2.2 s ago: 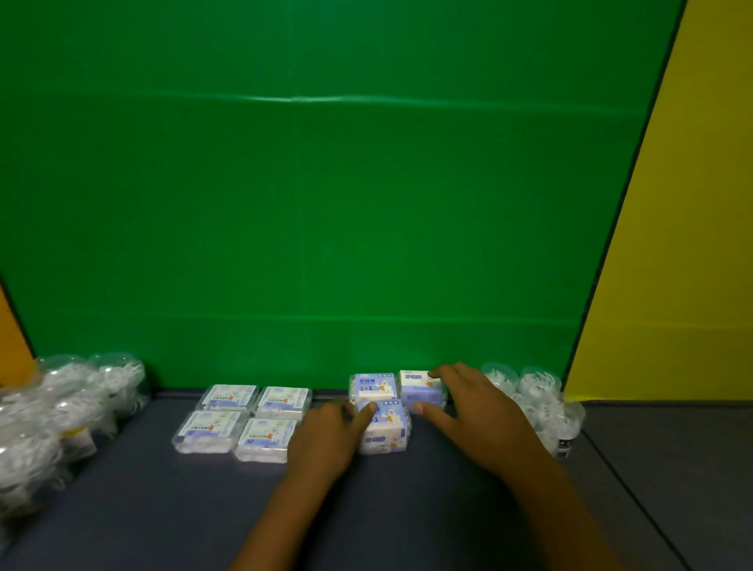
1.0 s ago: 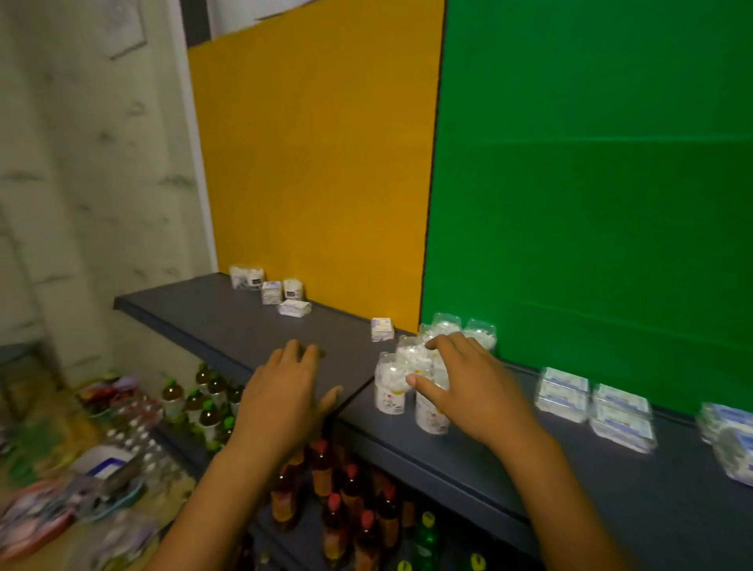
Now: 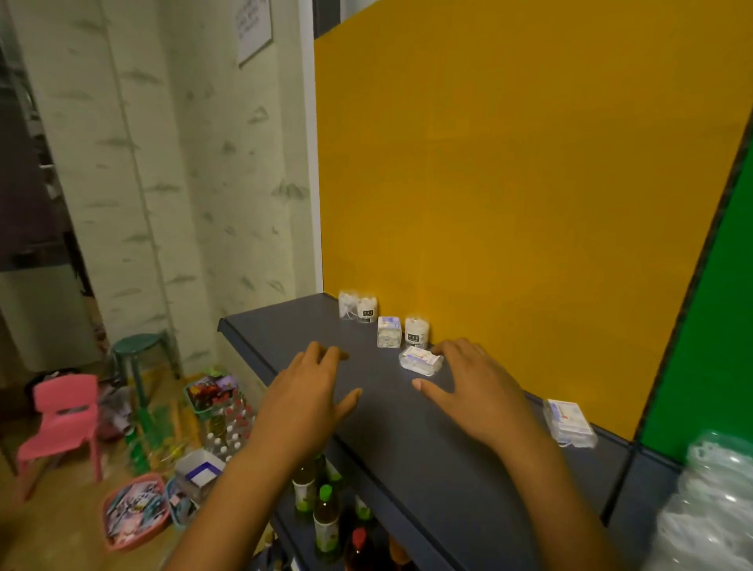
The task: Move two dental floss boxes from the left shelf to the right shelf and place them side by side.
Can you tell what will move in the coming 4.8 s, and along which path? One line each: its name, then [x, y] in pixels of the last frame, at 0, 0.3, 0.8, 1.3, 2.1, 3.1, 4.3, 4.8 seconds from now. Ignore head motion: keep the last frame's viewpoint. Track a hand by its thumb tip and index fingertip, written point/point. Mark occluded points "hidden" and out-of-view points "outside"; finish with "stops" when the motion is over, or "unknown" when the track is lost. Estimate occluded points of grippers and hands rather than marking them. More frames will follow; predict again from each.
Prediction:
flat clear dental floss box: [420, 360] [420, 360] [420, 360] [426, 364] [492, 358] [487, 349] hidden outside
flat clear dental floss box: [569, 423] [569, 423] [569, 423] [569, 423] [560, 418] [574, 402] hidden hidden
left hand: [366, 381]/[352, 341] [374, 361]/[364, 329] [402, 347]/[403, 321] [417, 366]/[423, 341] [479, 366]/[487, 332] [468, 365]/[479, 318] unknown
right hand: [413, 375]/[429, 345] [417, 358]/[435, 332] [433, 348]/[454, 330] [440, 360]/[464, 347] [541, 404]/[579, 397] [559, 424]/[589, 386] unknown

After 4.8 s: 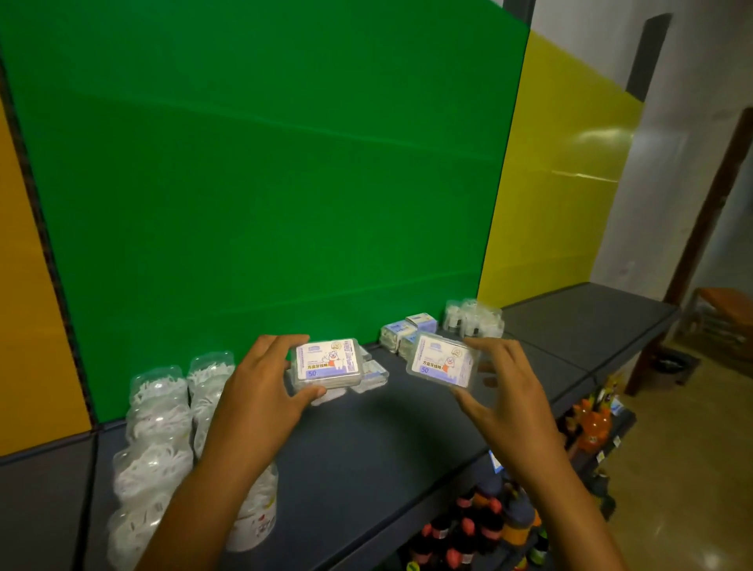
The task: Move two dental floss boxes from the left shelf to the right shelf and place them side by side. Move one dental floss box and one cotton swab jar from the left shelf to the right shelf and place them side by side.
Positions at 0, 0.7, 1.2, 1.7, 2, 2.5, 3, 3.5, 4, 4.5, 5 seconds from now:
flat clear dental floss box: [327, 364] [337, 355] [334, 408] stops
flat clear dental floss box: [442, 360] [413, 332] [386, 350] [395, 361] [390, 378] [380, 385] [377, 390] stops
left hand: [319, 389]/[306, 336] [342, 369]/[326, 330] [348, 418]/[327, 382] [353, 400]/[320, 374] [348, 380]/[318, 356] [346, 379]/[320, 354] [309, 388]/[280, 356] outside unknown
right hand: [452, 390]/[464, 344] [427, 350]/[427, 316] [401, 362]/[399, 331] [409, 369]/[404, 341] [407, 385]/[399, 363] [398, 388]/[389, 373] [364, 357]/[359, 331] [141, 536]/[152, 454] unknown

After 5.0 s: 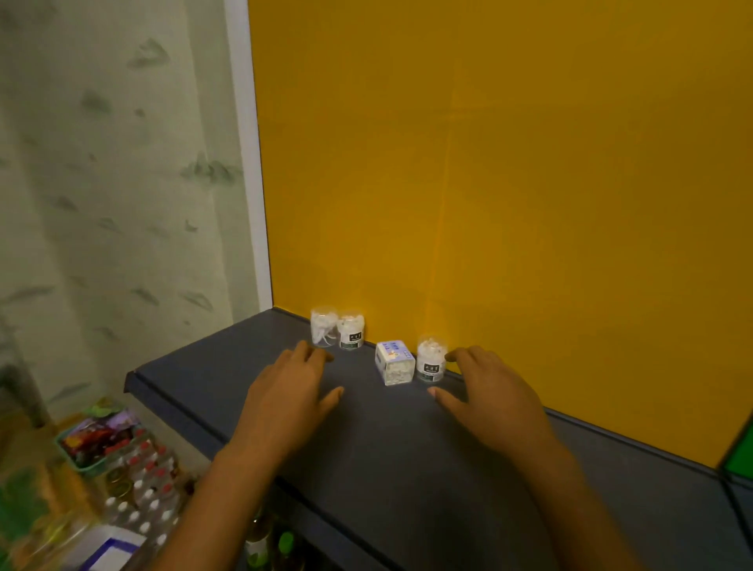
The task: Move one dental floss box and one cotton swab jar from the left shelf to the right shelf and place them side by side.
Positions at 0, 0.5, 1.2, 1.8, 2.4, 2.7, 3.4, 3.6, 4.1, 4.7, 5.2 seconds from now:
thick purple-label dental floss box: [394, 361] [394, 361] [397, 362] [387, 329] [384, 315] [399, 323] outside outside hidden hidden hidden
small clear swab jar with black label: [431, 360] [431, 360] [433, 356] [431, 357] [441, 358] [493, 370] outside hidden hidden hidden hidden
left hand: [348, 379]/[337, 343] [370, 349]/[375, 320] [390, 370]/[405, 334] [383, 344]/[385, 305] [383, 330]/[380, 291] [398, 344]/[392, 296] outside outside unknown
right hand: [428, 380]/[443, 344] [420, 349]/[442, 328] [419, 348]/[437, 334] [418, 347]/[435, 326] [424, 355]/[440, 331] [465, 367]/[499, 340] unknown

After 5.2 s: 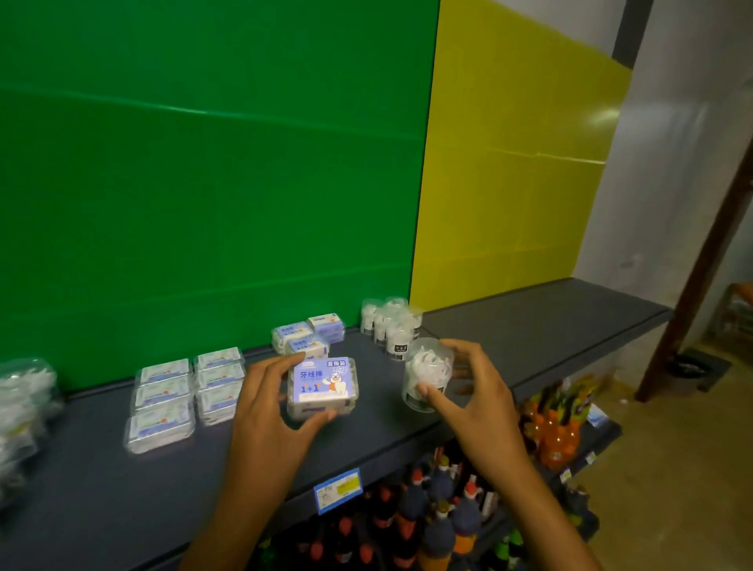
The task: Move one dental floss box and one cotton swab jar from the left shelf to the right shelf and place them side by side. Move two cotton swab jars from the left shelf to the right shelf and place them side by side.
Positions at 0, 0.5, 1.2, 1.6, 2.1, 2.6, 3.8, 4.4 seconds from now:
thick purple-label dental floss box: [322, 387] [333, 384] [327, 366] [338, 358] [338, 358] [338, 358] hidden hidden
small clear swab jar with black label: [427, 374] [419, 345] [399, 327] [442, 311] [435, 333] hidden hidden hidden
left hand: [331, 413]/[306, 358] [342, 401]/[321, 363] [336, 375]/[307, 345] [388, 347]/[365, 332] [408, 351]/[390, 333] [397, 360]/[379, 342] unknown
right hand: [420, 385]/[439, 346] [414, 354]/[426, 321] [396, 336]/[406, 306] [438, 318]/[445, 292] [431, 342]/[435, 314] [434, 336]/[427, 309] unknown

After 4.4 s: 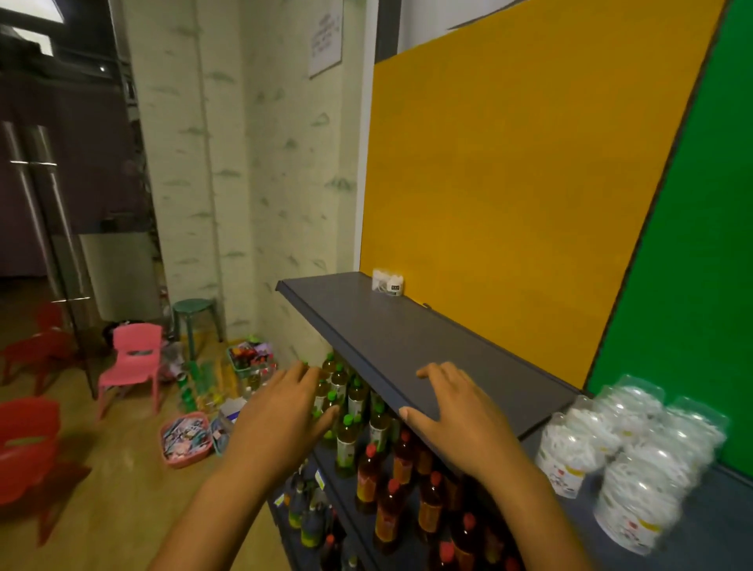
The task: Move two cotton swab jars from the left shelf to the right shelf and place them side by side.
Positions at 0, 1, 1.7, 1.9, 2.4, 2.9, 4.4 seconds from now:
small clear swab jar with black label: [394, 285] [394, 285] [394, 285] [394, 285] [394, 285] [395, 286] [413, 311]
left hand: [344, 402]/[330, 367] [287, 277]/[287, 261] [342, 256]/[344, 245] [357, 260]/[361, 248] [377, 274]/[385, 262] [374, 262]/[378, 249] [364, 266]/[383, 258]
right hand: [398, 400]/[414, 365] [319, 285]/[337, 271] [368, 266]/[382, 256] [379, 265]/[393, 256] [384, 265]/[397, 261] [383, 265]/[392, 260] [383, 285]/[401, 276]

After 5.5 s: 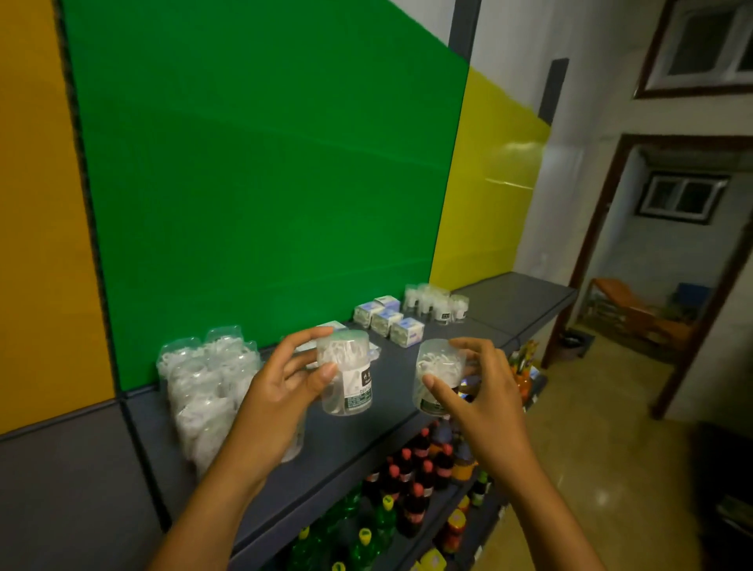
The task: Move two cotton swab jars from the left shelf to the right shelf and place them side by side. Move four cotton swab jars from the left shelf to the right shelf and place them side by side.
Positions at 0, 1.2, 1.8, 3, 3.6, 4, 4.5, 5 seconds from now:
small clear swab jar with black label: [345, 372] [475, 307] [460, 295] [460, 318] [460, 318] [460, 318] [460, 318] hidden
small clear swab jar with black label: [439, 377] [525, 303] [495, 286] [494, 302] [518, 301] [537, 300] hidden hidden
left hand: [332, 366]/[332, 332] [490, 302]/[471, 287] [471, 295]/[457, 280] [472, 315]/[455, 301] [472, 319]/[458, 305] [482, 354]/[461, 339] [466, 459]/[433, 444] [320, 442]/[282, 425]
right hand: [429, 375]/[450, 346] [522, 302]/[531, 288] [491, 287]/[498, 273] [479, 310]/[480, 295] [486, 298]/[481, 281] [496, 327]/[479, 310] [472, 391]/[443, 359] [344, 381]/[323, 349]

